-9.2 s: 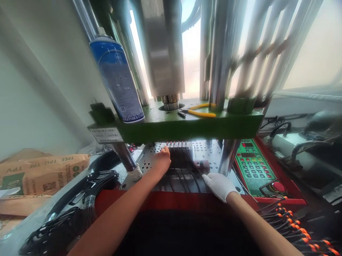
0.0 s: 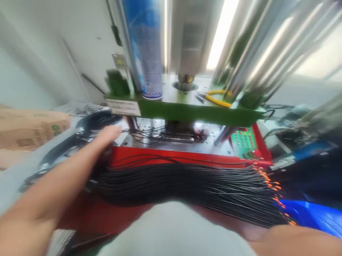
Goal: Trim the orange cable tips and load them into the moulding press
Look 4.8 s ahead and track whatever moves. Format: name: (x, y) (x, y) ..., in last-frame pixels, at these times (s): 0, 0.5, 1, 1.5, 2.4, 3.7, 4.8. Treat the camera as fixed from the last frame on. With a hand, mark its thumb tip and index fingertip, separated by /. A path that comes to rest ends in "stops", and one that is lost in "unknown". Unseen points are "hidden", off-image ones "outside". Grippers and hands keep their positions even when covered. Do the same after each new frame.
metal pin jig bar: (179, 140) (174, 140) (187, 159) (188, 155) stops
handful of black orange-tipped cables: hidden hidden hidden (155, 162) (171, 156) (195, 157) (172, 153)

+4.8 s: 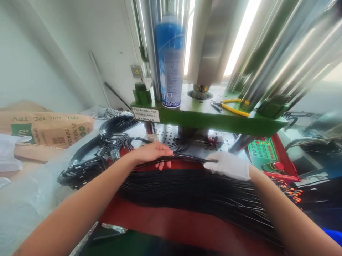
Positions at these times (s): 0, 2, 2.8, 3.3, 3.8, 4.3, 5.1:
metal pin jig bar: (203, 158) (203, 158) (203, 158) (196, 160) (203, 162) (218, 150) (224, 153)
handful of black orange-tipped cables: (187, 158) (244, 218) (229, 208) (186, 173) (189, 168) (200, 170) (204, 170)
right hand: (206, 164)/(208, 168) (259, 183)/(249, 180) (244, 198)/(232, 171) (211, 167)/(210, 161) (214, 170)/(212, 165) (225, 154)/(215, 157) (229, 153)/(221, 145)

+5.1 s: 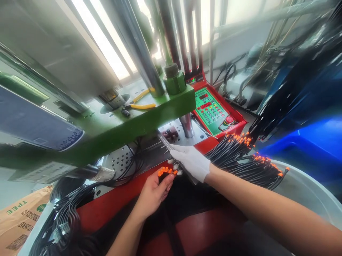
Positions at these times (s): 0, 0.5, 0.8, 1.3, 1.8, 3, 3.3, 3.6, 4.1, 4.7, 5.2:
metal pin jig bar: (172, 151) (171, 150) (170, 151) (167, 151) (162, 154) (163, 153) (162, 154) (160, 157) (164, 154) stops
left hand: (173, 176)/(168, 184) (171, 173)/(172, 182) (164, 170)/(170, 173) (169, 174)/(168, 179) (172, 175)/(172, 178) (167, 174)/(171, 179) (168, 174)/(169, 183) (169, 174)/(169, 186) (158, 171)/(161, 176) (163, 176)/(165, 184) (166, 174)/(169, 171)
right hand: (171, 152)/(163, 148) (171, 154)/(164, 148) (170, 154)/(164, 149) (169, 156)/(161, 153) (168, 161)/(162, 152) (167, 159)/(161, 152) (168, 161)/(162, 152) (168, 164)/(162, 155) (168, 173)/(164, 168) (167, 174)/(165, 169) (168, 175)/(167, 171)

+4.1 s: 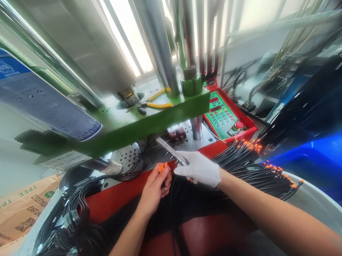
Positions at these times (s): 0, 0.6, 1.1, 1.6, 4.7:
left hand: (167, 168)/(170, 174) (171, 174)/(172, 182) (174, 172)/(176, 170) (160, 165)/(167, 166) unknown

